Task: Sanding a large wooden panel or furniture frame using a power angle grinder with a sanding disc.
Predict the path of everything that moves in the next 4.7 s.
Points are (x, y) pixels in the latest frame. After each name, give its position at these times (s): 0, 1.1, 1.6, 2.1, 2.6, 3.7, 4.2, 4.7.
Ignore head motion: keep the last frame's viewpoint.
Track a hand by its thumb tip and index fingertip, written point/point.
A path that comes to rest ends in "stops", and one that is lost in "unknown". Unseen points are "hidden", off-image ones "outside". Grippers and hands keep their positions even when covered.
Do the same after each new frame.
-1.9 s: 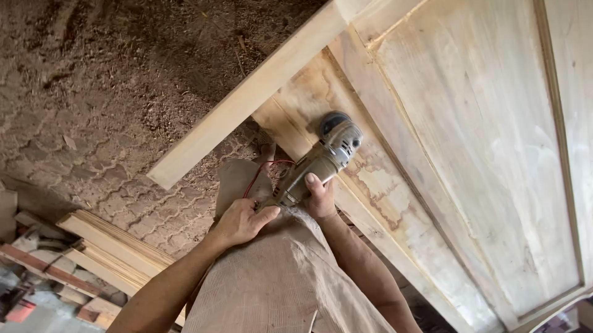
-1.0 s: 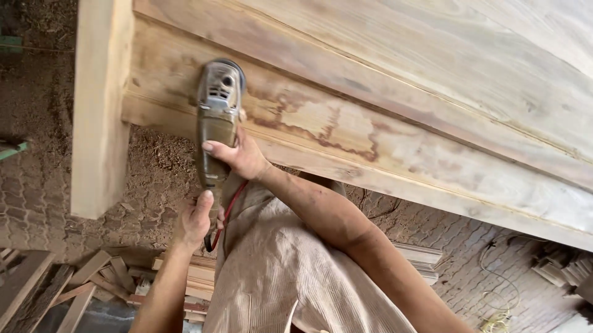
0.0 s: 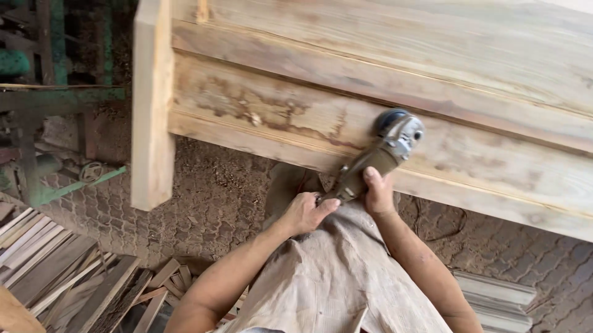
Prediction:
olive and silver corded angle grinder with sanding disc: (375, 161) (279, 126) (415, 159) (285, 134) (193, 125) (404, 151) (263, 144) (172, 120)
left hand: (338, 204)/(321, 219) (258, 182)/(263, 211) (378, 198)/(349, 214) (254, 185)/(244, 211) (177, 181)/(189, 209) (356, 188)/(323, 198) (228, 189)/(222, 209) (164, 175)/(181, 202)
right hand: (360, 169)/(364, 157) (263, 144)/(271, 129) (402, 164)/(402, 152) (269, 146)/(274, 134) (173, 147)/(184, 135) (385, 157)/(387, 144) (239, 158)/(245, 144) (155, 143)/(168, 123)

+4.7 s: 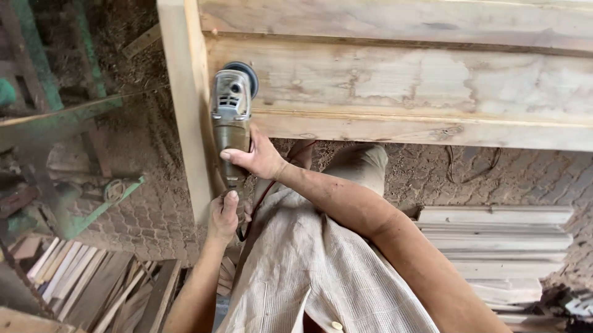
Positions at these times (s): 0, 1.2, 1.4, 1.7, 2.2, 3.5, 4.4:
olive and silver corded angle grinder with sanding disc: (232, 131) (512, 133) (537, 161) (495, 194) (420, 204) (568, 260) outside
left hand: (235, 189)/(252, 212) (462, 170)/(430, 186) (477, 176)/(435, 185) (444, 185)/(402, 200) (362, 203)/(342, 216) (543, 274)/(500, 259) (589, 198)/(557, 203)
right hand: (223, 158)/(229, 135) (501, 136)/(490, 140) (542, 155)/(523, 149) (497, 197)/(479, 181) (426, 208)/(418, 196) (563, 265)/(552, 243) outside

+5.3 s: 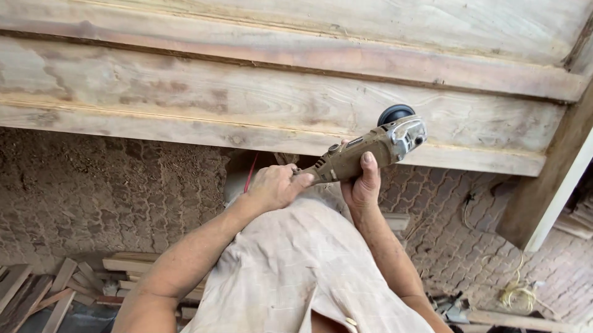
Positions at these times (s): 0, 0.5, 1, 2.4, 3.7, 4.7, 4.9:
olive and silver corded angle grinder with sanding disc: (366, 153) (316, 154) (148, 148) (19, 119) outside outside outside
left hand: (308, 175)/(291, 185) (278, 194)/(273, 199) (145, 204)/(152, 224) (33, 175)/(74, 190) outside outside outside
right hand: (366, 155)/(359, 141) (320, 155)/(312, 146) (145, 155)/(148, 150) outside/(8, 125) outside outside outside

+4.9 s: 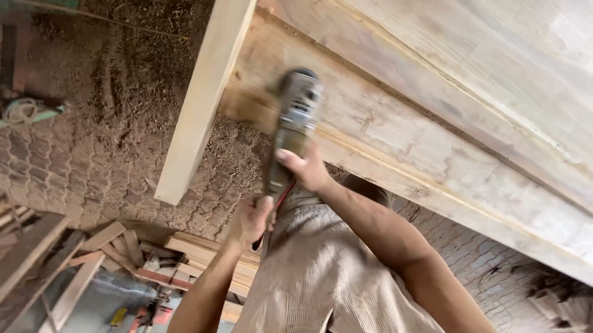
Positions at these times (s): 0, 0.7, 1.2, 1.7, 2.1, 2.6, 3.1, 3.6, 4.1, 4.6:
olive and silver corded angle grinder with sanding disc: (292, 137) (283, 118) (423, 177) (502, 214) (410, 179) (265, 108) (256, 94) (289, 129) (271, 124) (276, 122)
left hand: (274, 198)/(276, 225) (268, 181)/(281, 197) (389, 222)/(368, 236) (472, 234)/(433, 233) (368, 215)/(340, 229) (246, 172)/(255, 189) (239, 161)/(249, 183) (277, 192)/(276, 221) (271, 195)/(277, 203) (281, 204)/(281, 201)
right hand: (271, 154)/(273, 141) (268, 138)/(273, 123) (418, 190)/(414, 178) (501, 215)/(489, 209) (403, 185)/(398, 179) (242, 125)/(249, 111) (236, 111)/(239, 102) (265, 143)/(268, 135) (250, 142)/(256, 127) (243, 141)/(249, 127)

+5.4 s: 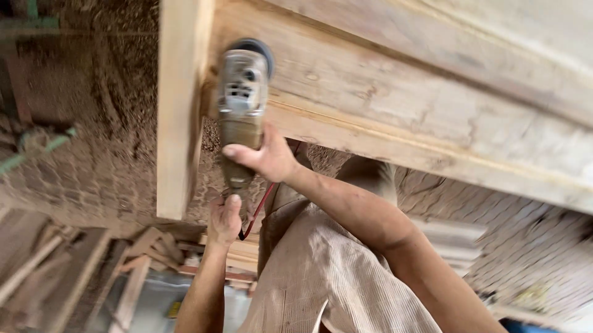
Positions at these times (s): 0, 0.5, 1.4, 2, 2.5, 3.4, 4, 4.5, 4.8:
olive and silver corded angle grinder with sanding disc: (241, 128) (300, 152) (475, 169) (456, 162) (306, 137) (382, 134) (559, 180) (583, 197) (534, 187)
left hand: (235, 195)/(253, 213) (264, 211)/(262, 230) (434, 203)/(406, 213) (403, 198)/(370, 201) (265, 195)/(259, 212) (333, 182)/(319, 196) (534, 198)/(506, 203) (551, 208)/(520, 213) (513, 210)/(465, 207)
right hand: (218, 154)/(226, 128) (283, 170)/(285, 157) (469, 174)/(461, 161) (456, 172)/(450, 165) (292, 158)/(298, 135) (396, 164)/(389, 140) (561, 182)/(527, 163) outside/(566, 179) (529, 188)/(512, 172)

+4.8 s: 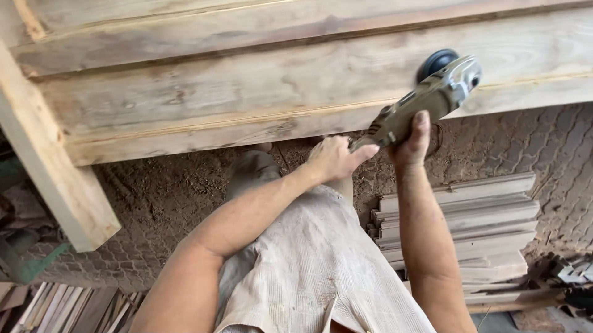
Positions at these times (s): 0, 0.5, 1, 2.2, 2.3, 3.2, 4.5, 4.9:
olive and silver corded angle grinder with sanding disc: (422, 106) (260, 146) (109, 158) (325, 131) (273, 132) (97, 148) (56, 147) (180, 135)
left hand: (378, 148)/(351, 164) (238, 204)/(235, 212) (127, 216)/(155, 218) (295, 181)/(283, 209) (256, 194)/(256, 215) (119, 203)/(159, 218) (98, 191)/(138, 203) (200, 191)/(235, 209)
right hand: (427, 109)/(406, 98) (240, 161)/(246, 149) (88, 186)/(106, 169) (317, 141)/(315, 131) (264, 151)/(264, 140) (85, 174)/(108, 152) (34, 164)/(59, 150) (160, 146)/(174, 138)

